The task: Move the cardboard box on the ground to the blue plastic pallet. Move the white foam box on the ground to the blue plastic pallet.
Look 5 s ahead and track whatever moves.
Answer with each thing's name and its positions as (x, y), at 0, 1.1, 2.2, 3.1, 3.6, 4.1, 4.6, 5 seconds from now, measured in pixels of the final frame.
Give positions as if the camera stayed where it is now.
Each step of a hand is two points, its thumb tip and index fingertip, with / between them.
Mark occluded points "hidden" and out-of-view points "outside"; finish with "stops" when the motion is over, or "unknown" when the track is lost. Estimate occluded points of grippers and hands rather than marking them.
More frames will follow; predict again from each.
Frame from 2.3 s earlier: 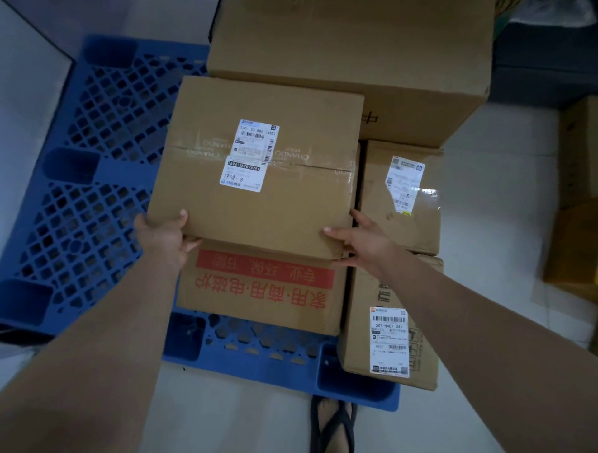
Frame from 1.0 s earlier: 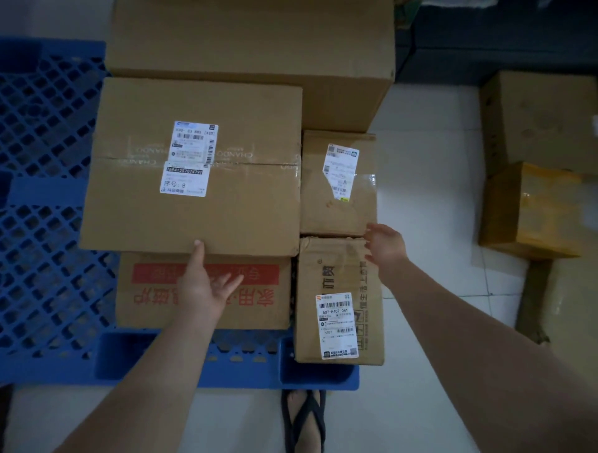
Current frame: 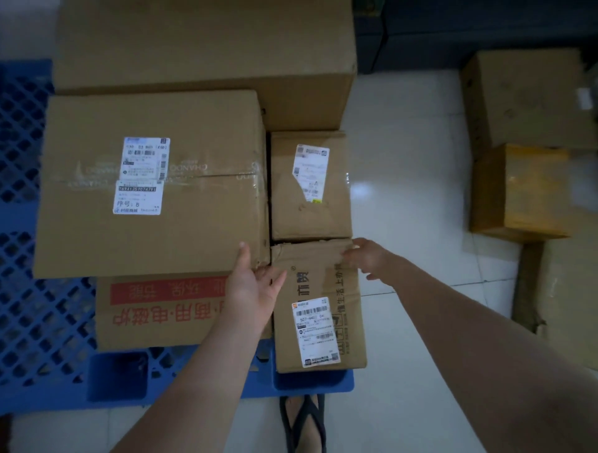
white foam box: hidden outside outside (247, 401) (162, 344) (164, 345) (169, 335) (169, 335)
left hand: (249, 241)/(253, 255) outside outside (105, 448)/(110, 414) (76, 384)/(74, 367) (84, 376)/(41, 371) (251, 273)/(247, 259) outside
right hand: (344, 252)/(350, 243) outside outside (377, 430)/(372, 409) (261, 352)/(255, 349) (259, 350)/(274, 321) (475, 353)/(462, 345) outside

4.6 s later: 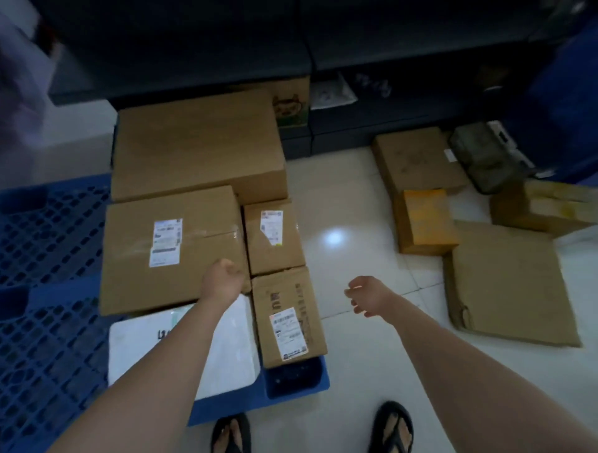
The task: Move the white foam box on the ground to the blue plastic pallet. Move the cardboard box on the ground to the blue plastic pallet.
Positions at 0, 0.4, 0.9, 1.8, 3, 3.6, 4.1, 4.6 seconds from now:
orange-taped cardboard box: (425, 220) (425, 220) (425, 220) (420, 209) (270, 227) (272, 212) stops
left hand: (239, 272)/(236, 269) (434, 255)/(439, 255) (423, 212)/(418, 215) (411, 225)/(403, 220) (275, 259)/(264, 264) (337, 245)/(344, 243) (489, 134)/(483, 140) (533, 177)/(523, 180)
right hand: (348, 292)/(348, 294) (545, 288)/(545, 294) (496, 239)/(492, 241) (460, 223)/(464, 226) (316, 232)/(310, 231) (353, 209)/(346, 213) (575, 174)/(567, 178) (561, 201)/(555, 213)

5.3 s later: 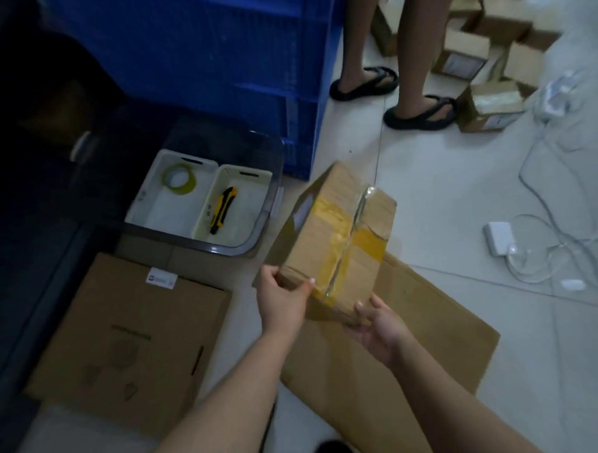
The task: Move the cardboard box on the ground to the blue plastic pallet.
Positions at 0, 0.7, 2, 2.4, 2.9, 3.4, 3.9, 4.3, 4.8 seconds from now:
cardboard box with yellow tape cross: (332, 241) (199, 372) outside outside outside outside outside outside outside
left hand: (314, 279)/(288, 273) outside unknown
right hand: (353, 305)/(352, 286) outside unknown

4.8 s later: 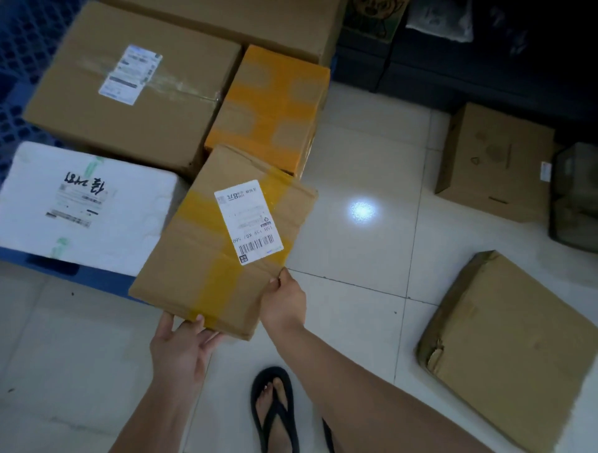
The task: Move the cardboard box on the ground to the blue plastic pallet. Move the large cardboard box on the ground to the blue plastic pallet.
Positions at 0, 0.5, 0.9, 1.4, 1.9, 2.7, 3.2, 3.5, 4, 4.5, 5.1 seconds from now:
white foam box: (88, 205) (88, 205) (88, 205) (82, 206) (84, 200) (52, 195) stops
large flat cardboard box: (509, 346) (509, 346) (509, 346) (509, 346) (509, 346) (509, 346) (509, 346) (509, 346) (519, 350) (573, 331) outside
left hand: (204, 316)/(188, 290) (203, 296)/(202, 291) (86, 263)/(99, 286) (133, 245)/(118, 257) (140, 250)/(112, 258) (206, 174)/(198, 183) (532, 259)/(519, 260) (550, 322)/(542, 320) (465, 330)/(452, 321) (497, 303)/(473, 286) (521, 119)/(471, 109)
right hand: (277, 277)/(268, 278) (270, 255)/(263, 261) (258, 234)/(278, 222) (273, 220)/(273, 211) (272, 217)/(276, 205) (419, 274)/(416, 280) outside outside (550, 423)/(544, 446) outside outside

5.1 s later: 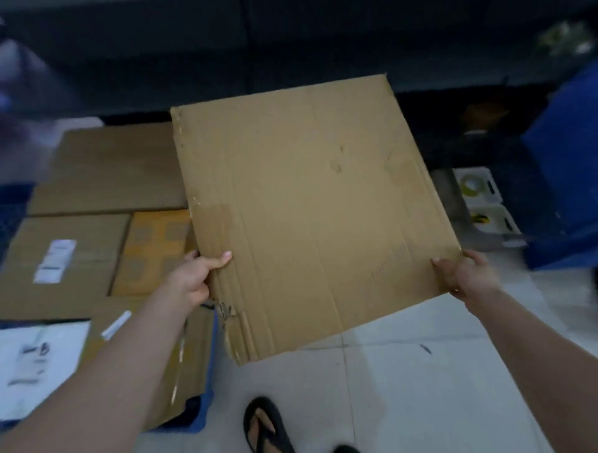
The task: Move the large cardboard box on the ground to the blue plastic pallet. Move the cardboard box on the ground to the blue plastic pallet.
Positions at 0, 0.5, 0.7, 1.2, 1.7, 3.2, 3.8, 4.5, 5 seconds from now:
large flat cardboard box: (313, 215) (115, 211) (94, 253) (91, 303) (89, 300) (86, 322) stops
cardboard box with recycling logos: (366, 210) (366, 210) (366, 210) (366, 210) (366, 210) (366, 210) (366, 210) (375, 202) (324, 186)
left hand: (232, 254)/(221, 247) outside outside (80, 361)/(57, 377) (98, 371)/(103, 388) (195, 249)/(200, 248) (339, 206)/(341, 214) (344, 225)/(340, 229) (301, 220)/(299, 226)
right hand: (434, 256)/(458, 248) (213, 158)/(220, 143) (167, 168)/(173, 157) (159, 210)/(157, 201) (160, 202)/(156, 199) (261, 182)/(262, 185) (405, 186)/(405, 192) (415, 216)/(424, 216) (379, 168)/(381, 161)

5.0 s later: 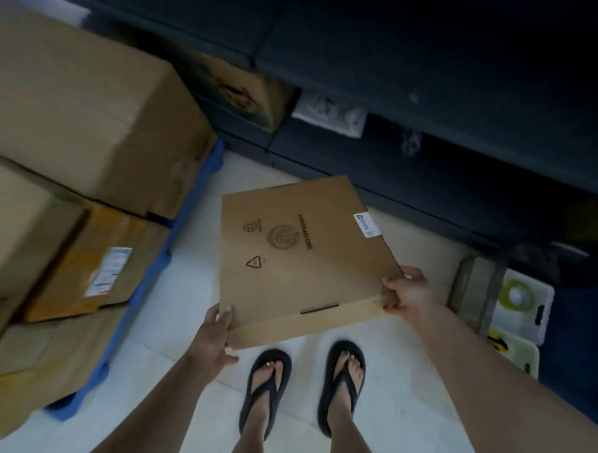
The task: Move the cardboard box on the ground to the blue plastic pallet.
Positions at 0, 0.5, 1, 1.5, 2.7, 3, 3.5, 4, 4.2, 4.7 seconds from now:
large flat cardboard box: (28, 238) (28, 238) (28, 238) (28, 238) (28, 238) (28, 238) outside outside outside outside
cardboard box with recycling logos: (301, 257) (194, 173) (71, 96) (79, 83) (12, 63) (12, 64) (40, 85) stops
left hand: (230, 308)/(231, 306) (40, 306)/(47, 283) outside (55, 170)/(65, 182) (58, 180)/(64, 183) (62, 179)/(78, 185) (26, 276)/(53, 256) (37, 274)/(60, 260) (37, 275)/(58, 257) (40, 287)/(64, 270)
right hand: (384, 281)/(395, 269) (318, 194)/(330, 174) (181, 59)/(194, 37) (170, 28)/(170, 16) (145, 39)/(159, 48) (148, 38)/(160, 49) (166, 140)/(177, 165) (161, 167)/(170, 191) (150, 165)/(160, 189) (149, 175)/(158, 199)

